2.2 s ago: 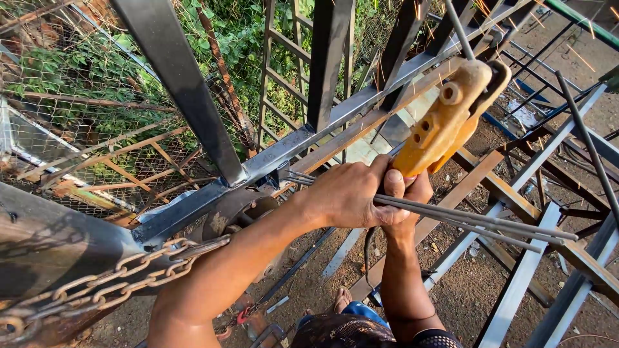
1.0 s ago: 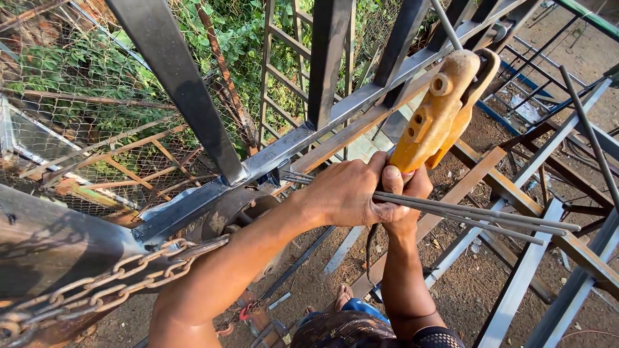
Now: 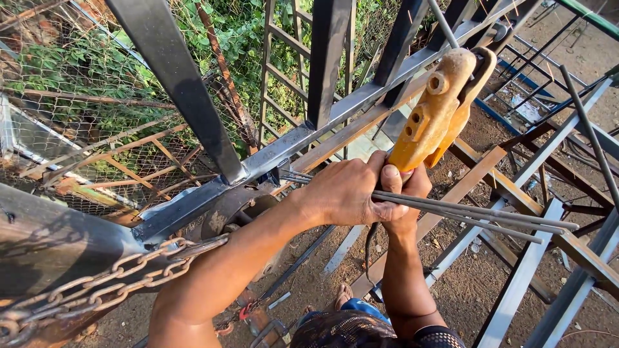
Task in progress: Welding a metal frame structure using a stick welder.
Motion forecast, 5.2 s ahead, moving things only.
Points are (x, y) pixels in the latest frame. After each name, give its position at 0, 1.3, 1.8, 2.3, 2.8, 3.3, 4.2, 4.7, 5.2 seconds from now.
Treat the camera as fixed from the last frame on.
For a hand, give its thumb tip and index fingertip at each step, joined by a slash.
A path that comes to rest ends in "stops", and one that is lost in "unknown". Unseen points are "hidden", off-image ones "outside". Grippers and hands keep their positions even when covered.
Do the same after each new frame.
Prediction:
yellow electrode holder with red handle: (432, 118) (432, 123) (437, 127) (430, 121) (430, 122) (431, 124) (429, 127) (424, 126) (422, 127)
left hand: (405, 213)/(378, 167) (408, 210)/(376, 171) (409, 211)/(380, 173) (407, 207)/(372, 176) (407, 211)/(374, 175) (405, 214)/(379, 175) (403, 209)/(375, 176) (406, 208)/(372, 179) (403, 211)/(371, 180)

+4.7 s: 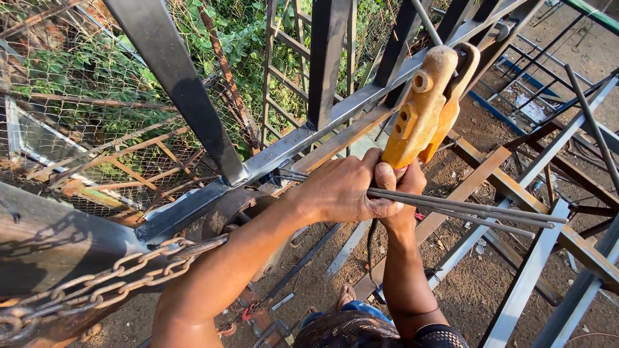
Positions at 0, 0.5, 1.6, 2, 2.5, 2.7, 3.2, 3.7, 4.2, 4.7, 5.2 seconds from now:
yellow electrode holder with red handle: (421, 116) (419, 118) (525, 250) (521, 307) (547, 233) (536, 230) (535, 201) (533, 158) (499, 216) (421, 260) (418, 247)
bundle of grey welding rods: (422, 200) (421, 201) (372, 211) (360, 218) (299, 323) (301, 304) (296, 339) outside (420, 280) (400, 207) (388, 179)
left hand: (402, 199)/(369, 172) (399, 203)/(368, 173) (361, 211)/(364, 201) (377, 215)/(370, 209) (309, 310)/(295, 298) (307, 312)/(287, 299) (304, 342)/(290, 341) outside (418, 270)/(405, 260) (421, 211)/(393, 202) (382, 205)/(381, 189)
right hand: (385, 164)/(388, 160) (385, 166)/(387, 161) (496, 257)/(489, 265) (504, 304)/(500, 312) (519, 254)/(521, 255) (512, 254)/(515, 253) (515, 233)/(514, 221) (554, 176)/(521, 191) (530, 224)/(501, 227) (449, 259)/(433, 244) (443, 244)/(432, 228)

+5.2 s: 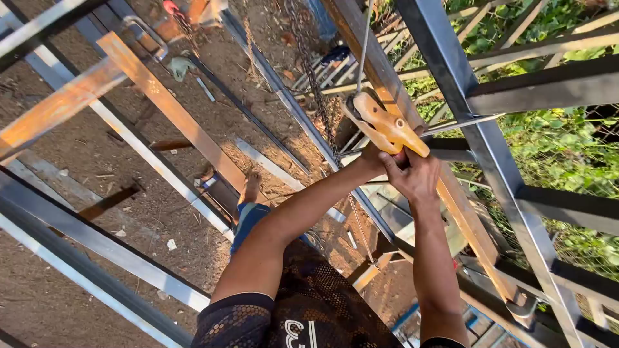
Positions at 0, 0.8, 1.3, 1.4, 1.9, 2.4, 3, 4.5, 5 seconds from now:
yellow electrode holder with red handle: (380, 128) (393, 123) (399, 123) (398, 123) (394, 127) (395, 121) (402, 119) (408, 117) (410, 113)
bundle of grey welding rods: (421, 133) (429, 142) (436, 141) (436, 141) (436, 143) (436, 140) (442, 139) (448, 136) (448, 134)
left hand: (388, 125)/(409, 125) (402, 131)/(422, 132) (414, 136)/(431, 136) (413, 134)/(433, 134) (408, 132)/(435, 134) (413, 134)/(437, 132) (416, 129)/(427, 134) (420, 128)/(433, 133) (429, 132)/(443, 131)
right hand: (380, 154)/(398, 147) (387, 152)/(407, 144) (393, 152)/(413, 149) (393, 152)/(412, 149) (390, 154)/(411, 148) (391, 148)/(435, 128) (398, 149)/(416, 149) (403, 147)/(419, 145) (406, 145)/(423, 145)

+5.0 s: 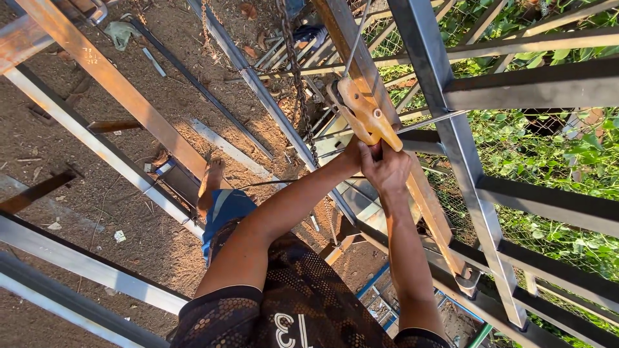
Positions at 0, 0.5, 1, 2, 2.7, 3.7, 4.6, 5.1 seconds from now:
left hand: (379, 130)/(391, 128) (369, 119)/(391, 124) (370, 124)/(382, 128) (371, 120)/(382, 126) (368, 123)/(375, 131) (367, 120)/(373, 126) stops

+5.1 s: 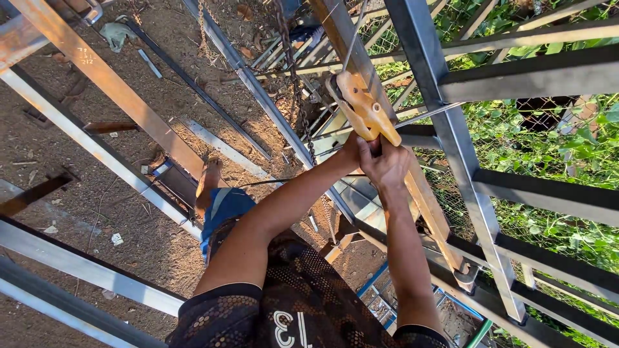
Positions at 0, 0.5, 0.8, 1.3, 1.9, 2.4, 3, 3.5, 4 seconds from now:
left hand: (369, 120)/(372, 128) (370, 120)/(375, 125) (370, 118)/(376, 125) (373, 118)/(379, 123) (369, 119)/(375, 124) (369, 120)/(375, 124) (369, 111)/(380, 115) (370, 119)/(374, 123) (370, 115)/(375, 122)
right hand: (358, 139)/(374, 141) (359, 136)/(376, 139) (359, 137)/(375, 137) (361, 136)/(377, 137) (360, 136)/(377, 128) (359, 138)/(376, 137) (360, 132)/(376, 129) stops

